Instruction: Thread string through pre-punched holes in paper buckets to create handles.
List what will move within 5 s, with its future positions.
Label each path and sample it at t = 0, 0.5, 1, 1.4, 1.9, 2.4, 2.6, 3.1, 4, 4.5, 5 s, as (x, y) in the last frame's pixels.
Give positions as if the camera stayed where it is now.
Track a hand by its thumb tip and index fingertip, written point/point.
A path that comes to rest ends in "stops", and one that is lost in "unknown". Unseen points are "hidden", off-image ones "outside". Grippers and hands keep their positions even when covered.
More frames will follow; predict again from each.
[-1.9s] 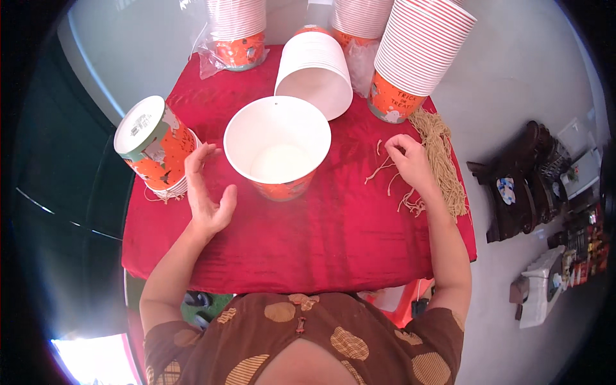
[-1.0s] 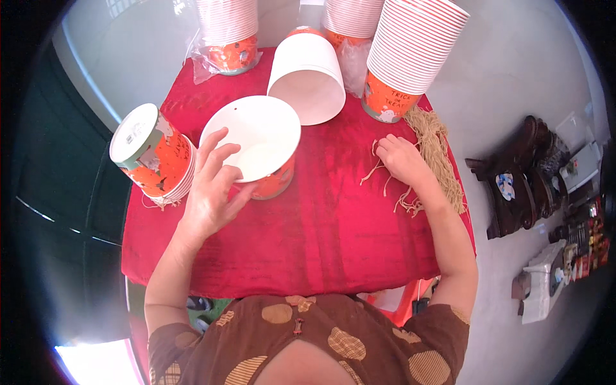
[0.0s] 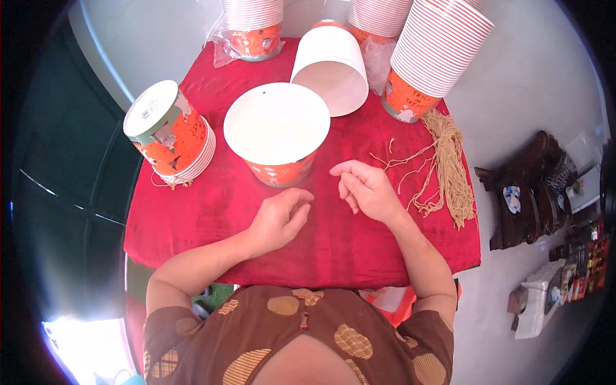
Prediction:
piece of tan twine: (409, 159) (406, 160) (406, 160) (400, 158) (380, 171) (375, 189) (376, 192) (371, 195) (377, 183) (374, 183) (372, 184)
left hand: (306, 207)/(308, 198) (300, 206)/(302, 201) (302, 210)/(303, 207) (302, 208)/(304, 205) (310, 211)/(305, 212) (300, 205)/(297, 215) (298, 212)/(295, 218) (287, 220)/(282, 222) (278, 132)/(271, 136) (278, 133)/(274, 134) (279, 137)/(276, 138)
right hand: (342, 176)/(331, 177) (348, 177)/(345, 171) (356, 179)/(362, 176) (348, 176)/(353, 174) (318, 206)/(323, 203) (309, 210)/(314, 210) (308, 213)/(309, 215) (302, 220)/(307, 223) (308, 186)/(320, 193) (306, 182)/(318, 188) (305, 179)/(316, 184)

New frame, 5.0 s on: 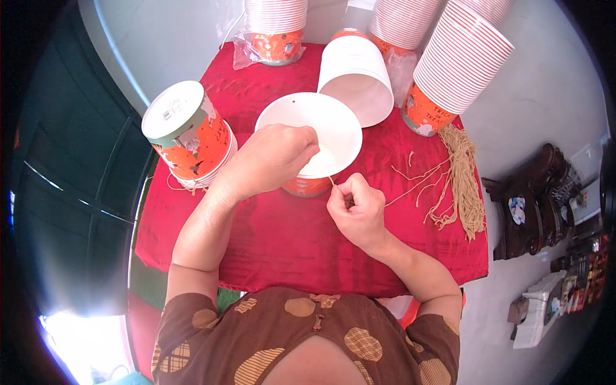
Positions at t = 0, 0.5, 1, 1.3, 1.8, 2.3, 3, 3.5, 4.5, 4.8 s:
left hand: (311, 149)/(307, 149) (314, 169)/(331, 160) (320, 185)/(326, 183) (320, 185)/(320, 186) (323, 189)/(320, 187) (323, 196)/(317, 191) (328, 185)/(322, 181) (331, 193)/(328, 189) (337, 177)/(329, 182) (330, 187)/(332, 184)
right hand: (333, 191)/(345, 197) (331, 183)/(339, 190) (330, 193)/(336, 195) (330, 196)/(336, 198) (348, 178)/(338, 206) (342, 186)/(332, 200) (338, 176)/(330, 185) (344, 179)/(355, 190) (344, 179)/(350, 187) (348, 196)/(352, 201)

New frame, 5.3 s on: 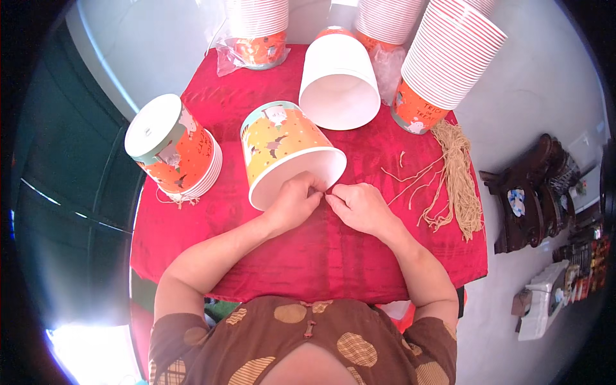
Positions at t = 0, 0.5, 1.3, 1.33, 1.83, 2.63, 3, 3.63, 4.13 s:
right hand: (330, 198)/(339, 203) (328, 196)/(336, 200) (334, 187)/(333, 179) (334, 188)/(332, 179) (329, 190)/(333, 187) (328, 198)/(331, 195) stops

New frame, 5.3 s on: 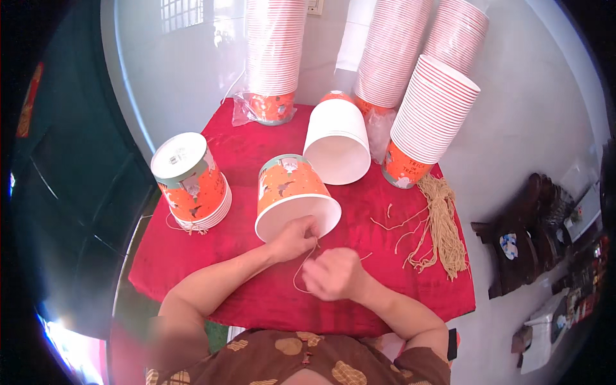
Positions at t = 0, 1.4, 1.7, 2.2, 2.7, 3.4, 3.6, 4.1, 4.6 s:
left hand: (315, 241)/(314, 237) (312, 240)/(320, 233) (308, 241)/(312, 234) (310, 235)/(307, 231) (311, 237)/(307, 234) (307, 238)/(307, 235) (306, 237)/(306, 234) (304, 236)/(304, 232) (304, 230)/(303, 228)
right hand: (305, 273)/(314, 271) (326, 229)/(324, 224) (324, 230)/(323, 225) (325, 229)/(322, 225) (322, 237)/(325, 234) (319, 242)/(324, 239) (321, 243)/(322, 240) stops

